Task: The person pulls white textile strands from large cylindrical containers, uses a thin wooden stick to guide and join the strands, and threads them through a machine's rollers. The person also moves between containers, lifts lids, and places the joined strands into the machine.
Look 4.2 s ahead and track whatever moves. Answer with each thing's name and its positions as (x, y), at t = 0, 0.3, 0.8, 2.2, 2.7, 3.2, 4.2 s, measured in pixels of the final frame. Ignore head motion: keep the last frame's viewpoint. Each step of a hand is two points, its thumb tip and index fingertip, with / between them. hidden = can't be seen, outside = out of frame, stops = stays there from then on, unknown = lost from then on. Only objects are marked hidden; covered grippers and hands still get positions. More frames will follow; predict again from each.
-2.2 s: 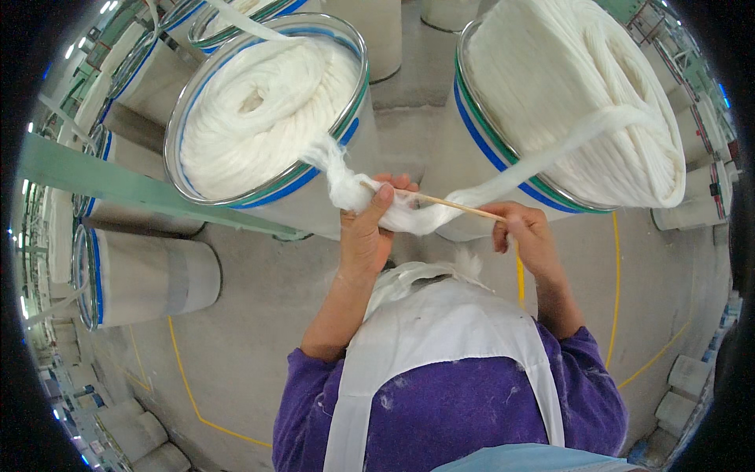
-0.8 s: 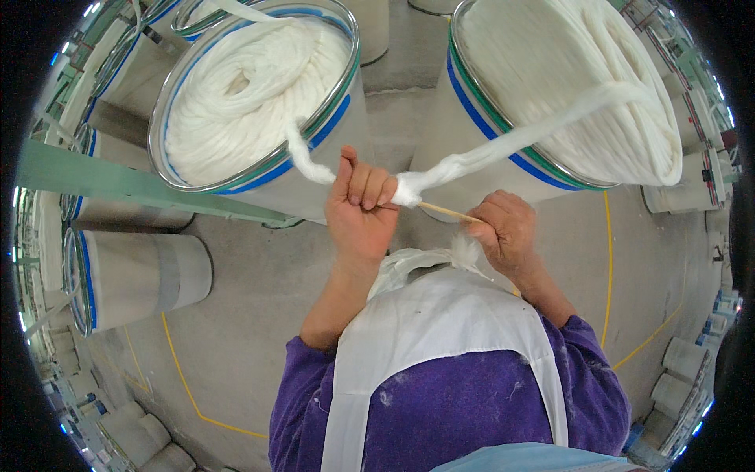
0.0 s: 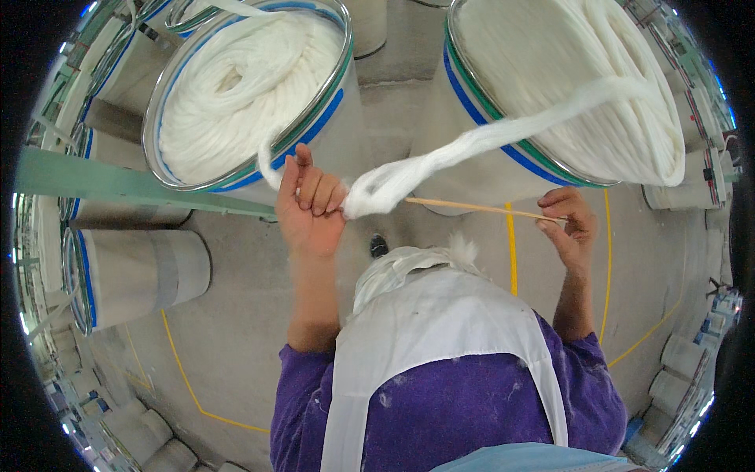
thin wooden stick: (481, 209) (478, 232) (553, 265) (618, 136) (560, 19) hidden hidden
white textile strand: (372, 192) (398, 222) (370, 198) outside hidden hidden hidden
left hand: (283, 161)/(300, 149) (333, 172)/(352, 167) (310, 208)/(328, 200) (536, 148)/(534, 150) (529, 102)/(527, 103) (471, 2)/(469, 3) outside
right hand: (535, 224)/(545, 216) (448, 254)/(442, 214) (530, 270)/(531, 245) (619, 142)/(617, 144) (562, 23)/(559, 24) (581, 66)/(583, 70) outside

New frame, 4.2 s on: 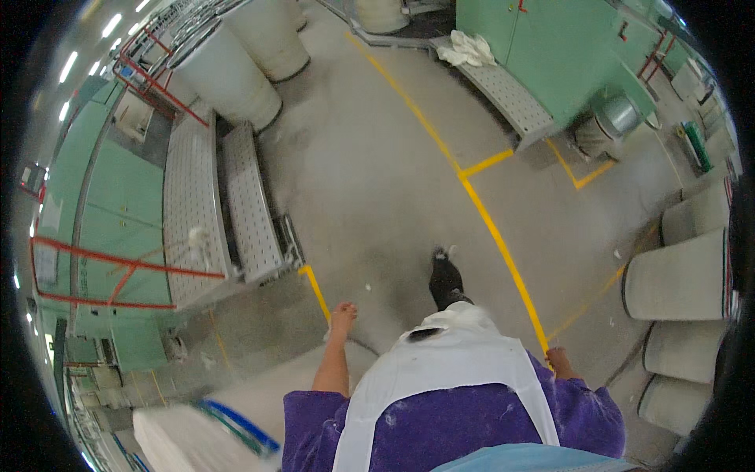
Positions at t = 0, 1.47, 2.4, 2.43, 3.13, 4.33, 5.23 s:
left hand: (350, 308)/(352, 306) outside outside outside/(284, 0) outside/(260, 1) (192, 22)/(190, 26) (188, 31)/(188, 33)
right hand: (542, 350)/(542, 355) outside outside outside outside (208, 9)/(209, 10) (215, 6)/(216, 7)

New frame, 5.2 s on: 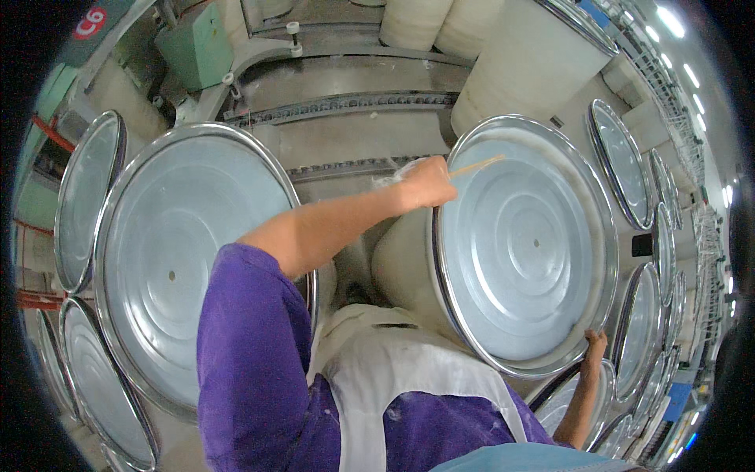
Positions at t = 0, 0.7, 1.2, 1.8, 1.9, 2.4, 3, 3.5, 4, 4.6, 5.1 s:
thin wooden stick: (462, 171) (295, 32) outside outside outside (208, 4) (245, 113) hidden hidden (291, 220) (279, 201)
empty white can with metal rim: (501, 248) (512, 189) (451, 76) (427, 28) (417, 22) (356, 6) (279, 22) (218, 57) (216, 41) stops
empty white can with metal rim: (531, 65) (531, 65) (531, 65) (531, 65) (531, 65) (531, 65) (531, 65) (531, 65) (494, 35) (487, 38) (451, 25)
left hand: (443, 193)/(436, 188) (358, 84)/(354, 69) outside outside outside outside/(235, 0) (252, 110)/(257, 128) (338, 270)/(340, 278) (300, 255)/(298, 261) (295, 215)/(296, 221) (289, 206)/(292, 213)
right hand: (588, 332)/(588, 329) (672, 283)/(664, 274) (618, 89)/(602, 89) (600, 54)/(588, 52) (589, 59)/(585, 59) outside/(496, 6) outside (262, 8)/(252, 3) outside outside outside

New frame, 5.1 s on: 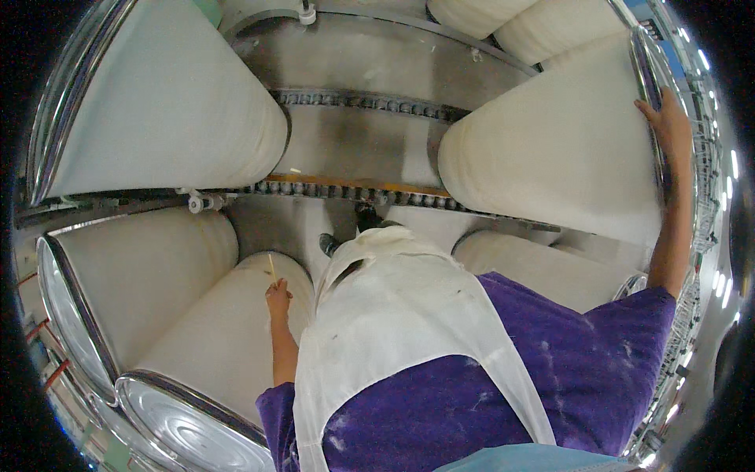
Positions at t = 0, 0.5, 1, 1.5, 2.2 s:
thin wooden stick: (272, 270) (304, 313) (351, 331) (402, 331) (312, 451)
empty white can with metal rim: (560, 147) (501, 109) (378, 68) (536, 167) hidden
left hand: (284, 280)/(286, 285) (317, 316)/(320, 321) (366, 326)/(369, 326) (414, 326)/(416, 328) (315, 451)/(322, 443)
right hand: (642, 98)/(662, 90) (546, 12)/outside outside (481, 160)/(352, 167) outside

